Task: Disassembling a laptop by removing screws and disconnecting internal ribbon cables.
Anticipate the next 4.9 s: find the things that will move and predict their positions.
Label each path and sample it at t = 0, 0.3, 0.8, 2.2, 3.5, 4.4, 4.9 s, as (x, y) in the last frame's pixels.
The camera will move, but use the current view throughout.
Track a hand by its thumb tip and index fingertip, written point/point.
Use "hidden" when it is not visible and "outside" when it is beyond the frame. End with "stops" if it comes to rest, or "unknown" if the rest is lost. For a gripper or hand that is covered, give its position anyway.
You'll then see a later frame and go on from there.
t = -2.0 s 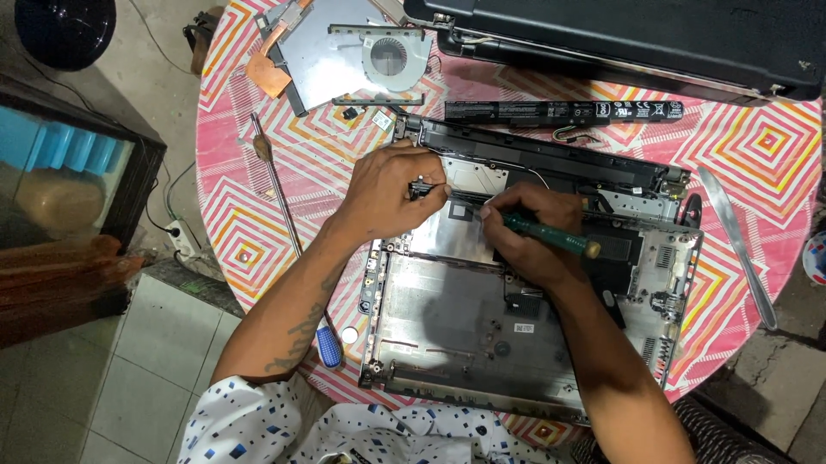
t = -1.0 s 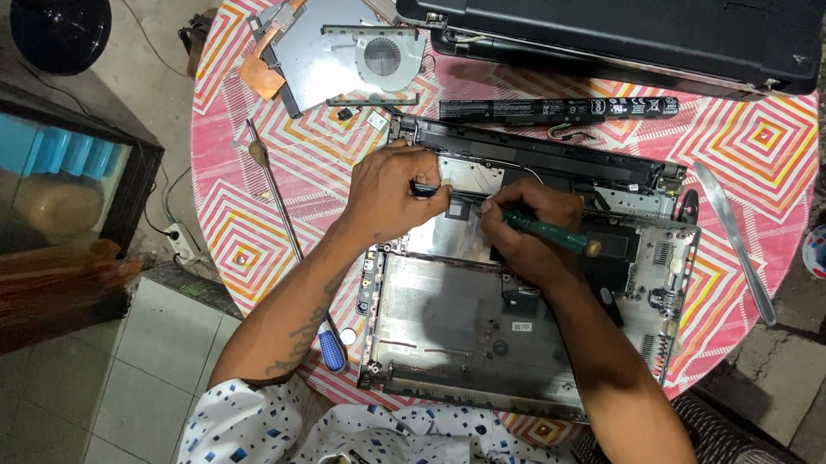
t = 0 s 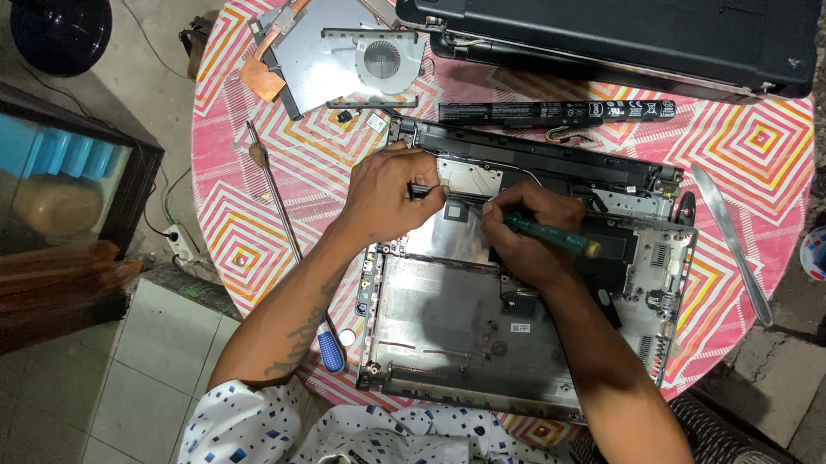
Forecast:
green-handled precision screwdriver: (536, 228) (537, 229) (538, 227) (534, 253) (546, 249) (555, 252) (554, 252)
left hand: (444, 191)/(426, 193) (438, 186)/(424, 193) (436, 191)/(425, 193) (452, 182)/(453, 199) (454, 191)/(463, 202) stops
right hand: (485, 199)/(490, 206) (493, 196)/(494, 202) (494, 197)/(493, 201) (497, 232)/(493, 224) (507, 222)/(502, 216) (512, 220)/(513, 222) (510, 220)/(513, 220)

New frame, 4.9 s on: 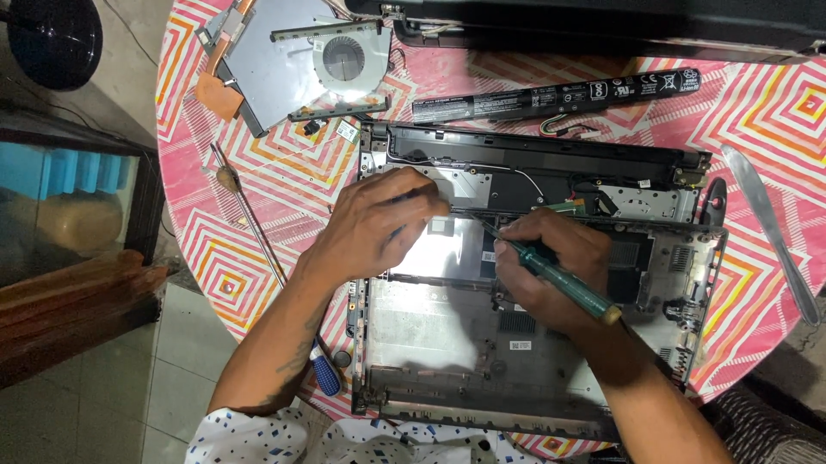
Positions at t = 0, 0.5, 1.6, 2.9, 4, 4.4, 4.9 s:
right hand: (498, 239)/(502, 238) (497, 240)/(496, 240) (484, 247)/(484, 235) (491, 239)/(487, 236) (498, 236)/(502, 239) stops

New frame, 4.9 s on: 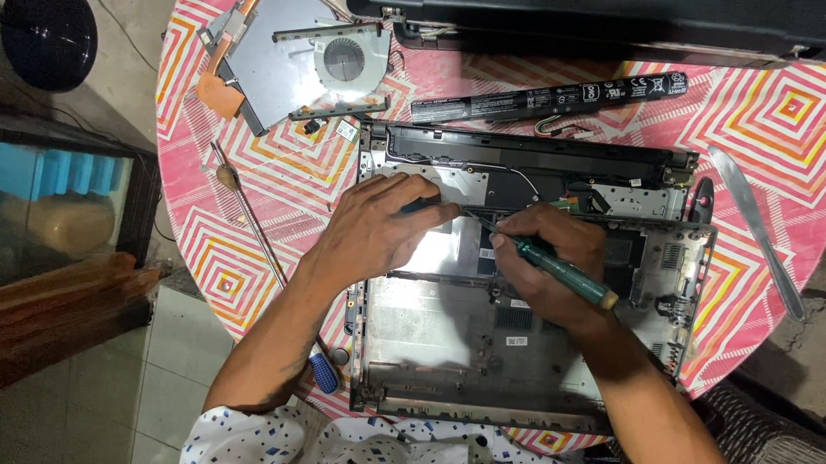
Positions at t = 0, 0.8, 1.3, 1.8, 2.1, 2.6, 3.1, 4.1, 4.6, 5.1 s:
green-handled precision screwdriver: (550, 264) (554, 267) (558, 268) (563, 264) (564, 262) (566, 261) (564, 263) (564, 265) (561, 266) (556, 270)
right hand: (497, 230)/(498, 231) (501, 229)/(506, 230) (510, 229)/(512, 231) (514, 225)/(514, 229) (515, 224)/(517, 225) (517, 222)/(516, 223) (514, 226)/(516, 228) (513, 225)/(515, 229) (512, 226)/(514, 230) (504, 232)/(511, 237)

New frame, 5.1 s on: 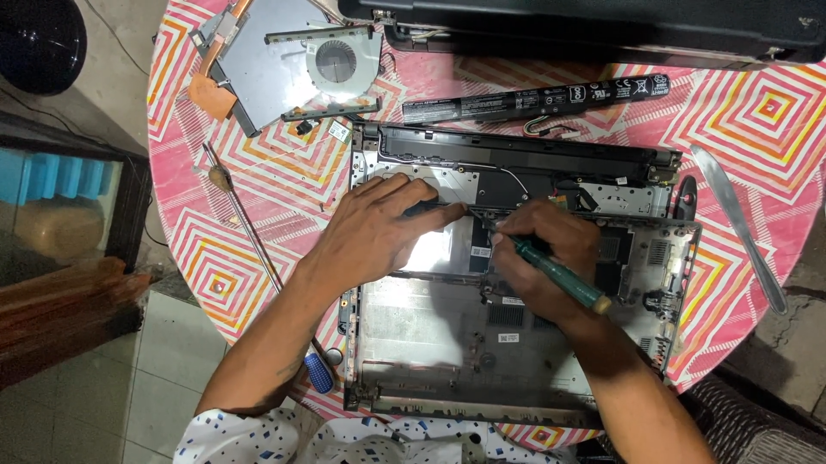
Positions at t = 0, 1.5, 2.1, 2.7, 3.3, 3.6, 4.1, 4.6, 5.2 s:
green-handled precision screwdriver: (546, 267) (521, 287) (532, 281) (534, 279) (533, 275) (536, 276) (553, 273) (501, 277) (505, 276)
left hand: (418, 218)/(455, 217) (426, 214)/(452, 217) (426, 206)/(436, 215) (418, 213)/(433, 215) (425, 212)/(434, 218) (419, 211)/(434, 215) (423, 209)/(439, 209) (421, 213)/(444, 218) (425, 220)/(450, 217)
right hand: (495, 230)/(501, 236) (486, 251)/(482, 252) (497, 238)/(491, 243) (498, 237)/(491, 242) (498, 237)/(494, 242) (499, 237)/(494, 242) (505, 237)/(506, 234) (476, 239)/(479, 227) (500, 235)/(488, 233)

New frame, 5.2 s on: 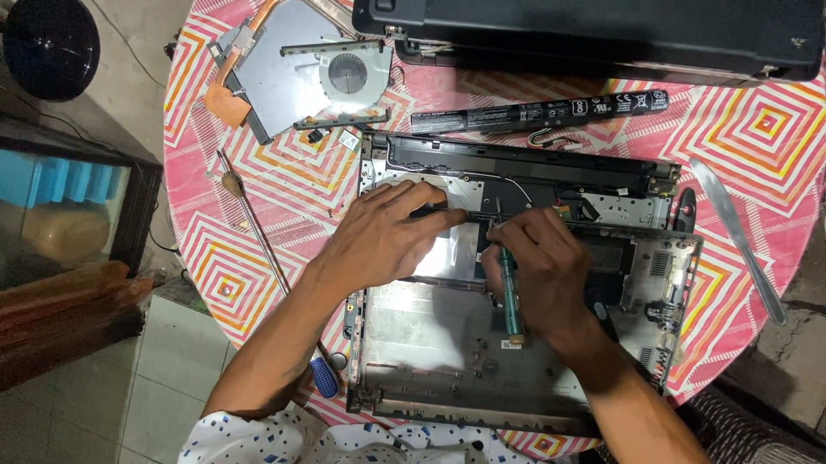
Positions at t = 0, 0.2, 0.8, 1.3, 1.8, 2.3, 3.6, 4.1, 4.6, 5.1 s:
green-handled precision screwdriver: (508, 281) (515, 280) (519, 275) (521, 275) (518, 272) (511, 269) (532, 267) (539, 270) (534, 263) (527, 260)
left hand: (432, 225)/(456, 223) (435, 227)/(453, 226) (433, 225)/(457, 226) (434, 229)/(459, 227) (438, 229)/(459, 225) (438, 230)/(460, 225) (462, 244)/(465, 229) (464, 248)/(471, 223) stops
right hand: (504, 241)/(492, 240) (506, 238)/(495, 236) (507, 232)/(489, 218) (506, 227)/(487, 218) (500, 230)/(493, 215) (506, 225)/(491, 212) (512, 223)/(495, 209) (511, 225)/(494, 210) (514, 220)/(499, 205) (511, 215)/(500, 200)

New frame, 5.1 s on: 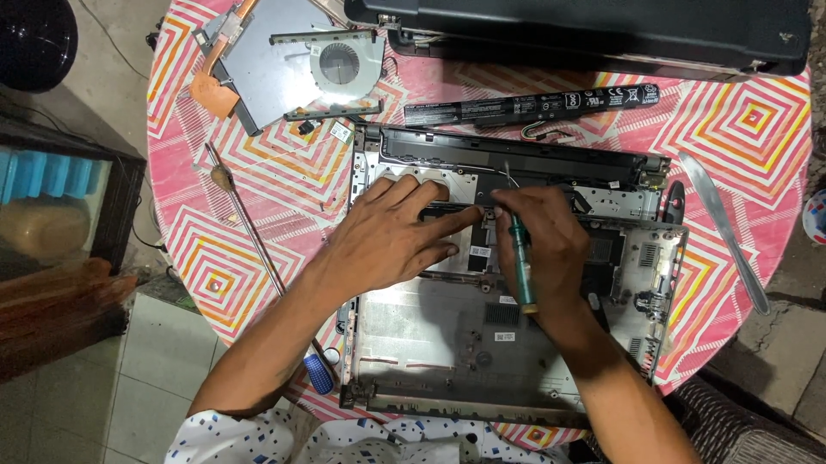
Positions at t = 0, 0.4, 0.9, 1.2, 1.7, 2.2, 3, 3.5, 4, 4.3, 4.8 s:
green-handled precision screwdriver: (521, 253) (519, 263) (517, 262) (570, 231) (575, 229) (571, 222) (571, 226) (572, 224) (628, 217) (603, 216) (596, 213)
right hand: (505, 207)/(494, 193) (500, 216)/(487, 206) (498, 219)/(483, 205) (525, 203)/(512, 191) (520, 211)/(508, 211) (511, 209)/(505, 213) (511, 208)/(505, 210) (513, 204)/(510, 210) (558, 194)/(546, 210) (545, 195)/(535, 209) (543, 197)/(533, 210)

